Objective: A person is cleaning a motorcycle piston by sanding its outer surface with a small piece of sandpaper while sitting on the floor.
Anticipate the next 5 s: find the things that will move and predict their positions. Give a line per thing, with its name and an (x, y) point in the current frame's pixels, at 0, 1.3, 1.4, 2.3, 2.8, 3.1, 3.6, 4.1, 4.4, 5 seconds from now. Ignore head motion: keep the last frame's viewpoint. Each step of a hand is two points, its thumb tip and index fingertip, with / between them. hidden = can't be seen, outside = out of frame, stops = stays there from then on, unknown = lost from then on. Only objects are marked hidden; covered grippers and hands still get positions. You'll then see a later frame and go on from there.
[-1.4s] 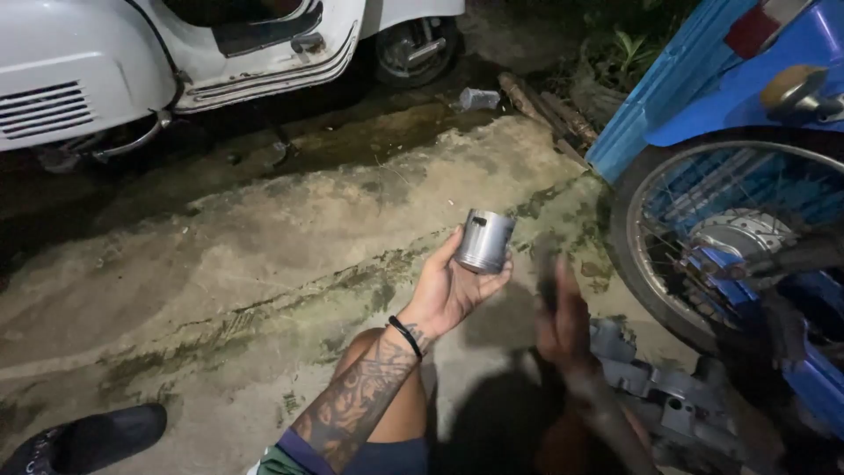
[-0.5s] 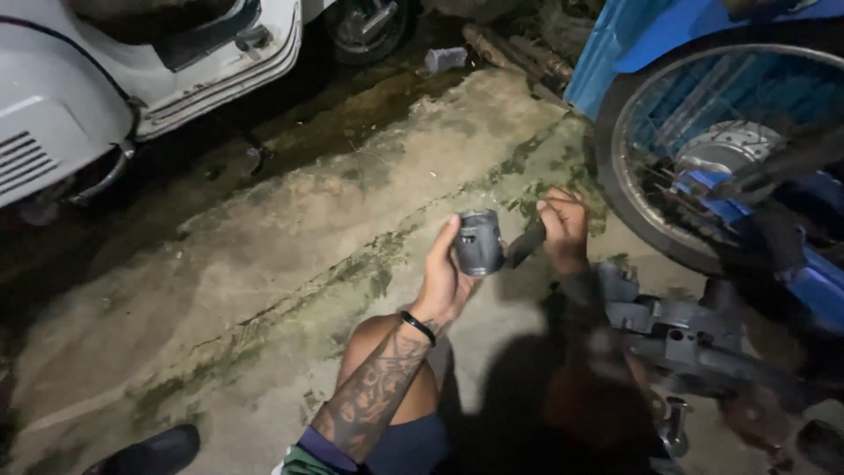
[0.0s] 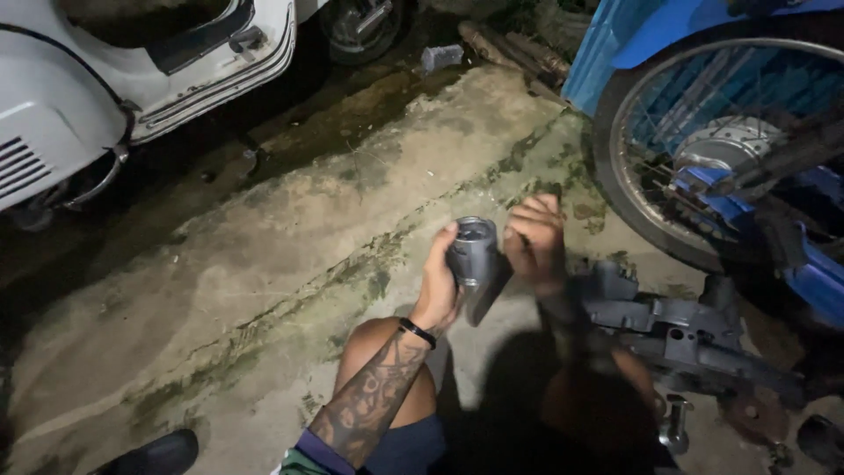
dark sandpaper strip: (498, 277) (502, 288) (503, 277) (504, 280) (528, 245) (530, 245) (500, 271) (534, 233) (538, 231) (533, 237)
left hand: (447, 224)/(468, 229) (448, 229)/(466, 241) (447, 223)/(467, 237) (451, 230)/(468, 242) (452, 228)/(472, 237) (453, 229)/(473, 237) (479, 254)/(471, 234) (464, 226)/(482, 231) (468, 228)/(484, 232) (470, 229)/(485, 234)
right hand: (501, 221)/(509, 246) (514, 229)/(508, 248) (515, 224)/(514, 240) (509, 226)/(520, 251) (547, 202)/(557, 224) (546, 198)/(551, 223) (513, 218)/(523, 245) (557, 198)/(565, 222) (564, 204)/(568, 222) (559, 205)/(554, 200)

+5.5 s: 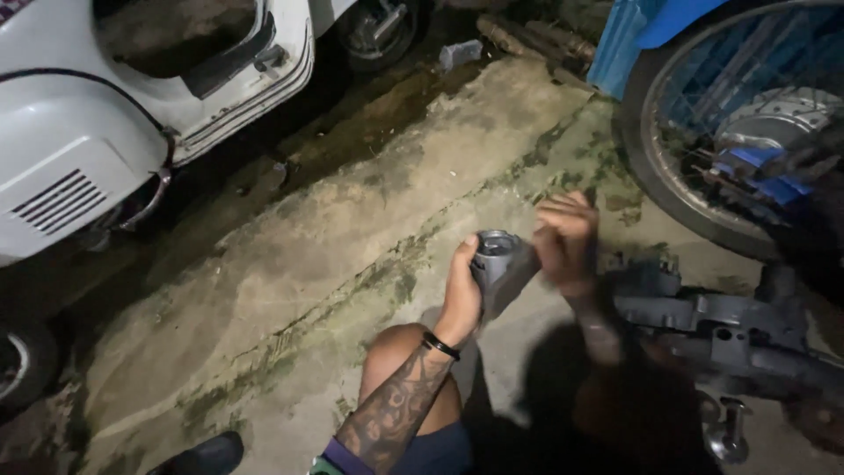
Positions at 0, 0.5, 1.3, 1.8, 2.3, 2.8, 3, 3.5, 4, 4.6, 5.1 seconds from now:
silver metal piston: (494, 259) (497, 262) (493, 257) (486, 256) (477, 251) (468, 253) (466, 251) (464, 250) (457, 247) (458, 251) (463, 251)
dark sandpaper strip: (521, 273) (552, 228) (513, 271) (537, 234) (506, 274) (509, 262) (516, 249) (492, 282) (517, 249) (518, 258) (504, 278)
left hand: (465, 233)/(487, 240) (473, 226)/(492, 237) (471, 227)/(489, 240) (456, 218)/(477, 223) (443, 220)/(467, 227) (435, 219)/(462, 231) (434, 217)/(461, 227) (432, 220)/(452, 231) (426, 209)/(452, 225) (425, 211)/(452, 228) (420, 224)/(450, 227)
right hand: (533, 217)/(545, 244) (570, 193)/(579, 221) (523, 223)/(538, 248) (555, 208)/(556, 220) (522, 226)/(525, 240) (521, 225)/(527, 237) (531, 211)/(527, 207) (502, 234)/(510, 255) (537, 213)/(541, 230) (534, 213)/(545, 235) (521, 235)/(527, 250)

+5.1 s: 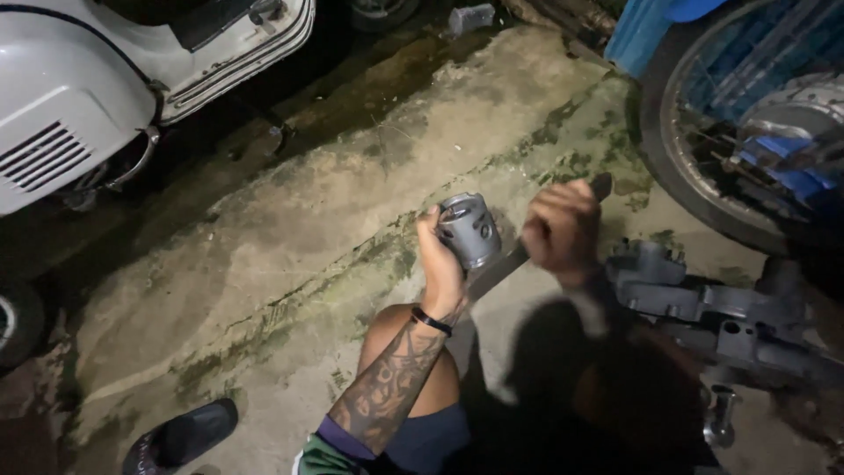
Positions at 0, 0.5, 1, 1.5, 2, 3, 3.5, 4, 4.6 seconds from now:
dark sandpaper strip: (510, 260) (524, 253) (528, 245) (514, 261) (520, 264) (523, 262) (523, 264) (530, 253) (521, 259)
left hand: (426, 199)/(457, 204) (434, 201)/(461, 203) (434, 201)/(462, 200) (425, 212)/(449, 216) (427, 208)/(452, 212) (437, 212)/(469, 212) (433, 213)/(460, 219) (432, 208)/(472, 214) (443, 202)/(473, 210)
right hand: (531, 216)/(537, 232) (549, 206)/(553, 224) (550, 199)/(556, 220) (536, 209)/(544, 229) (546, 211)/(549, 232) (548, 207)/(550, 229) (549, 210)/(550, 229) (555, 205)/(560, 226) (542, 217)/(545, 231)

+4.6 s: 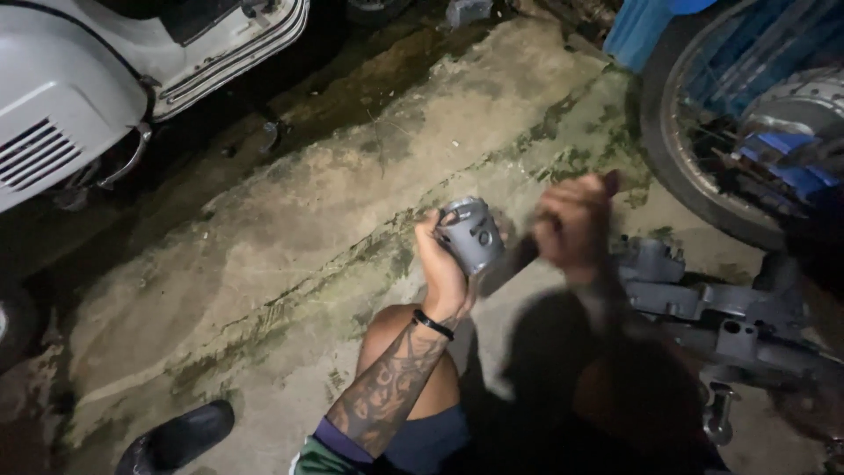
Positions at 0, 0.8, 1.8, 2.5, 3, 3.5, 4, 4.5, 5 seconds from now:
silver metal piston: (470, 235) (486, 241) (499, 247) (501, 247) (492, 238) (491, 246) (474, 226) (473, 221) (481, 225)
dark sandpaper strip: (518, 256) (544, 227) (546, 234) (546, 236) (524, 248) (651, 160) (676, 145) (665, 139) (621, 137)
left hand: (438, 199)/(469, 207) (452, 206)/(474, 211) (468, 212)/(488, 216) (471, 215)/(492, 214) (463, 208)/(485, 210) (457, 201)/(507, 219) (432, 194)/(488, 207) (438, 196)/(483, 196) (465, 212)/(482, 193)
right hand: (539, 213)/(542, 227) (565, 190)/(570, 213) (569, 188)/(566, 206) (567, 190)/(570, 218) (558, 191)/(554, 209) (678, 154)/(646, 155) (696, 148)/(639, 158) (671, 148)/(631, 161) (630, 139)/(600, 171)

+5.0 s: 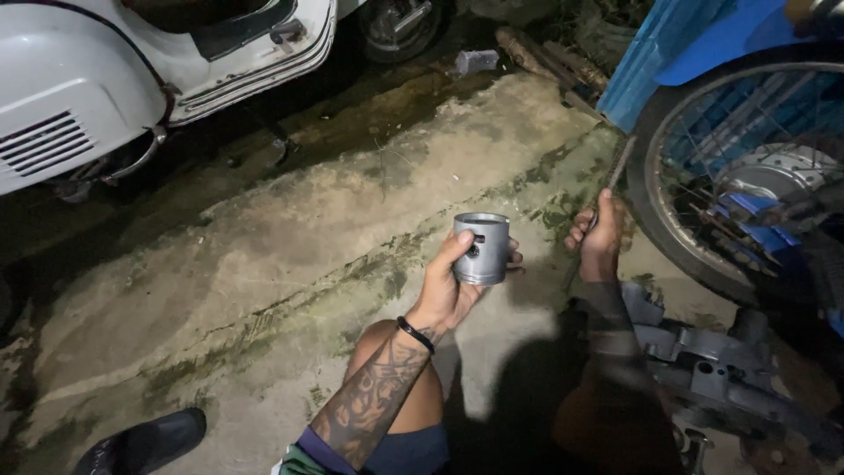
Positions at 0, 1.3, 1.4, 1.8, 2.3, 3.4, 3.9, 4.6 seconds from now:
silver metal piston: (481, 248) (470, 235) (469, 234) (480, 243) (471, 239) (476, 243) (482, 246) (487, 251)
dark sandpaper strip: (612, 181) (510, 253) (506, 254) (525, 245) (493, 273) (520, 251) (506, 270) (537, 243)
left hand: (468, 234)/(484, 219) (442, 206)/(472, 204) (442, 207)/(471, 202) (456, 213)/(478, 207) (442, 216)/(470, 214) (450, 215)/(475, 224) (452, 220)/(475, 227) (469, 222)/(494, 217)
right hand: (621, 184)/(592, 210) (524, 246)/(521, 227) (522, 242)/(521, 231) (531, 232)/(531, 223) (510, 247)/(510, 239) (530, 239)/(538, 226) (518, 245)/(528, 235) (545, 233)/(552, 229)

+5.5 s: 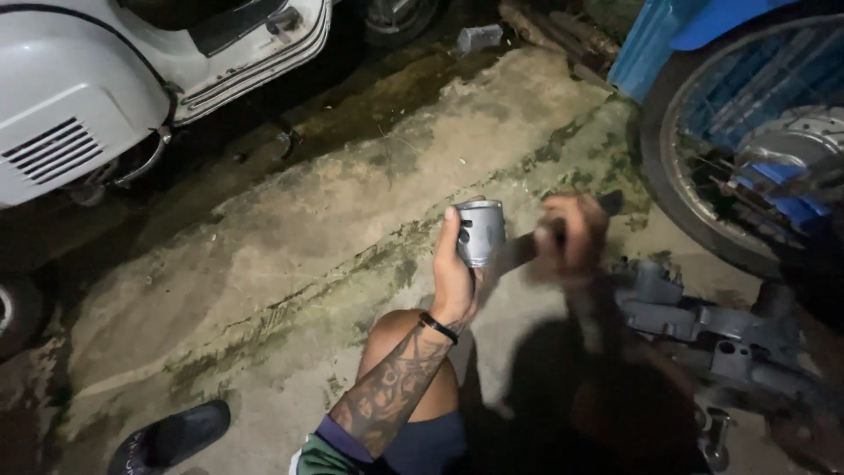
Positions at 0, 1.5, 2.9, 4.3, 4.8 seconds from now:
silver metal piston: (481, 232) (491, 231) (501, 233) (508, 242) (510, 239)
dark sandpaper strip: (524, 248) (522, 255) (554, 224) (550, 243) (561, 232)
left hand: (449, 205)/(474, 204) (471, 210)/(477, 208) (471, 212)/(487, 202) (482, 219)/(500, 206) (485, 218)/(502, 205)
right hand: (531, 230)/(540, 207) (528, 238)/(541, 211) (569, 209)/(570, 211) (564, 215)/(567, 214) (574, 216)/(579, 202)

